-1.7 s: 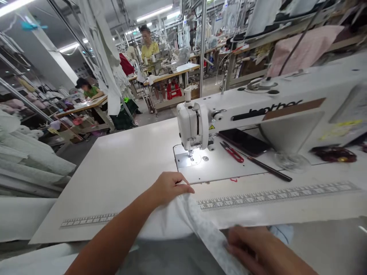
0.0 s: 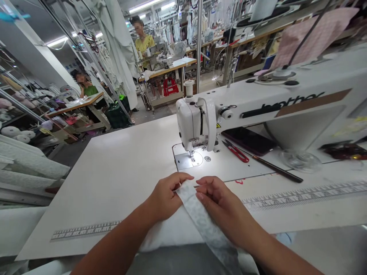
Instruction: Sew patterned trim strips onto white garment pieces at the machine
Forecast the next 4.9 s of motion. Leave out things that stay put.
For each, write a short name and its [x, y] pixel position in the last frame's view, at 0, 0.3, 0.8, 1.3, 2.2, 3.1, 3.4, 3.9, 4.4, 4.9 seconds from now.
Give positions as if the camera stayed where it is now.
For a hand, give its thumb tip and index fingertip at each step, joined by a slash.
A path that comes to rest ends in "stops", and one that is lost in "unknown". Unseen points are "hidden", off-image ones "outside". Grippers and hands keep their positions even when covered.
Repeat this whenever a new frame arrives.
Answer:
white garment with patterned trim: [181, 233] [176, 237] [180, 233] [180, 233] [180, 234] [180, 233] [181, 226] [182, 215] [185, 215] [183, 203]
left hand: [185, 193]/[193, 180] [181, 190]/[183, 176] [177, 185]/[183, 188] [181, 191]/[185, 184] [178, 188]/[185, 177] [186, 188]/[185, 189] [187, 178]/[188, 181] [190, 165]/[191, 171] [190, 172]/[196, 172] [191, 164]/[196, 165]
right hand: [197, 193]/[196, 185] [195, 197]/[185, 185] [195, 183]/[192, 174] [194, 187]/[181, 173] [192, 193]/[193, 185] [196, 200]/[193, 184] [199, 192]/[195, 181] [200, 178]/[195, 166] [202, 196]/[196, 178] [198, 188]/[197, 172]

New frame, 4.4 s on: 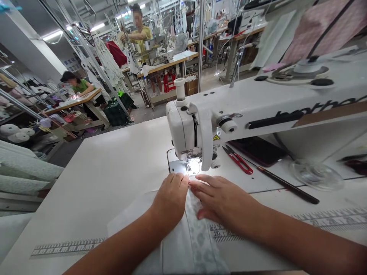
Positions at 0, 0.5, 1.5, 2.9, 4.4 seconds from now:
white garment with patterned trim: [175, 237] [174, 221] [177, 221] [175, 231] outside
left hand: [183, 184]/[190, 184] [184, 174]/[191, 175] [186, 175]/[190, 176] [174, 217]/[178, 197] outside
right hand: [196, 212]/[190, 191] [192, 202]/[192, 183] [193, 201]/[194, 186] outside outside

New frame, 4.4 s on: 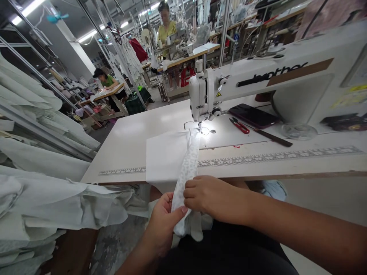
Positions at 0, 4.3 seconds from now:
white garment with patterned trim: [175, 168] [183, 149]
left hand: [191, 205]/[183, 196] [206, 151]/[210, 143]
right hand: [188, 205]/[194, 209] [222, 173]/[218, 178]

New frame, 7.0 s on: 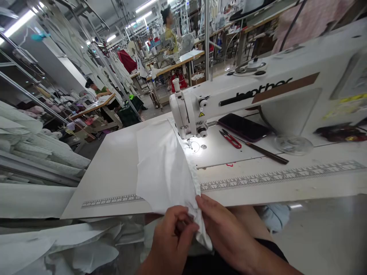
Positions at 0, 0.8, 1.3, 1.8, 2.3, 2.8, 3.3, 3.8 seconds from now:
left hand: [189, 221]/[188, 211] [186, 221]/[179, 225] [192, 222]/[189, 223] [188, 229]/[193, 228] [195, 216]/[193, 215] [223, 192]/[216, 199] [221, 190]/[225, 190] [229, 205]/[225, 215]
right hand: [194, 194]/[190, 205] [202, 201]/[185, 206] [191, 213]/[181, 212] [189, 209]/[185, 220] [193, 215]/[193, 225] [211, 208]/[216, 218] [227, 198]/[231, 187] [238, 218]/[228, 212]

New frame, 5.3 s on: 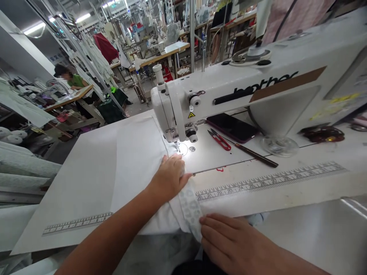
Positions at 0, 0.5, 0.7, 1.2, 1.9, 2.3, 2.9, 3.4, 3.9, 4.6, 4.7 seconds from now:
white garment with patterned trim: [148, 180] [150, 173] [153, 176] [151, 172] [152, 168] [150, 161] [149, 157] [150, 155] [150, 163] [152, 169] [152, 169]
left hand: [189, 175]/[187, 166] [184, 172]/[187, 168] [179, 161]/[181, 161] [186, 174]/[187, 173] [186, 186]/[190, 185] [177, 164]/[182, 163] [174, 155]/[177, 156] [173, 150]/[172, 155] [171, 152]/[175, 153] stops
right hand: [220, 252]/[199, 245] [221, 231]/[207, 235] [210, 212]/[198, 214] [205, 205]/[195, 202] [200, 192]/[190, 187] [192, 169]/[185, 168] [187, 159]/[183, 162] [191, 161]/[174, 157] [188, 179]/[178, 172] [186, 172]/[186, 174] [184, 171]/[186, 173]

